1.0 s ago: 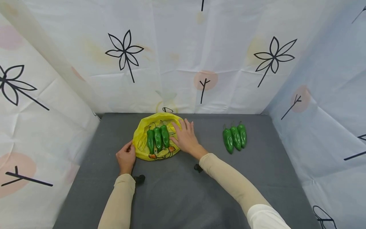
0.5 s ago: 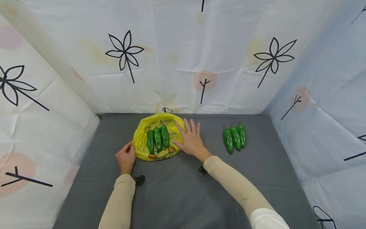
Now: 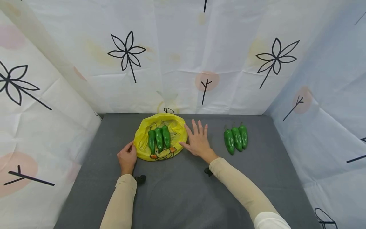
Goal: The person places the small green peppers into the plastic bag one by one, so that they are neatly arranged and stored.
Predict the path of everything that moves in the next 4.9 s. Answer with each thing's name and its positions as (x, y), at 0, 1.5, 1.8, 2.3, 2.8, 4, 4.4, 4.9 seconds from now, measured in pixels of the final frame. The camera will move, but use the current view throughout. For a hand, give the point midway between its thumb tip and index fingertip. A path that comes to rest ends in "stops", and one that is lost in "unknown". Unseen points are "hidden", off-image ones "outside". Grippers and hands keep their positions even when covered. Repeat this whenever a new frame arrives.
small green pepper: (229, 141) (229, 141) (229, 141) (229, 141) (229, 141) (218, 139) (214, 139) (211, 135)
right hand: (182, 134) (201, 138) (206, 139) (215, 139) (220, 137) (216, 135) (212, 133) (209, 129)

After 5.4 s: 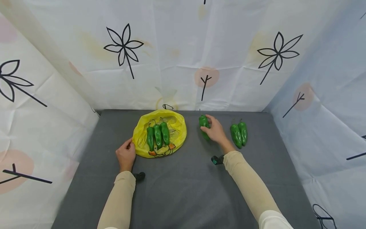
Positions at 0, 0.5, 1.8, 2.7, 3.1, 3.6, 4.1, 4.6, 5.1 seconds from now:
small green pepper: (205, 127) (200, 124) (180, 124) (172, 127) stops
right hand: (203, 121) (198, 119) (179, 118) (170, 120) (170, 121) (168, 124) stops

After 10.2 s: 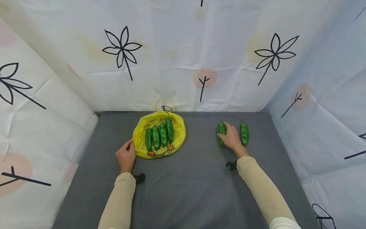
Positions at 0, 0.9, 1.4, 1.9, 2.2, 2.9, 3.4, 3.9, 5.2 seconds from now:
small green pepper: (222, 134) (206, 131) (196, 129) (187, 128) (182, 127) (171, 129) (164, 130) (159, 131) (158, 132)
right hand: (221, 128) (205, 125) (195, 124) (186, 122) (180, 122) (168, 123) (161, 125) (156, 125) (155, 126)

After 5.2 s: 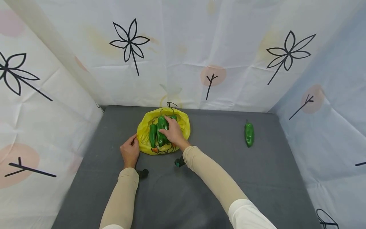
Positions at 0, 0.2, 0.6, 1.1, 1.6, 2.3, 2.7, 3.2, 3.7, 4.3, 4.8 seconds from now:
right hand: (160, 123) (161, 123) (161, 122) (162, 126) (169, 128) unknown

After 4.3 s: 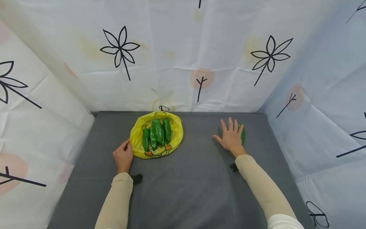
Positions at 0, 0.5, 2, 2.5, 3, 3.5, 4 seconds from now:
small green pepper: (241, 134) hidden (238, 133) (237, 133) (230, 131) (223, 129) (216, 128)
right hand: (218, 127) (228, 128) (239, 130) (237, 130) (231, 127) (223, 125) (216, 124)

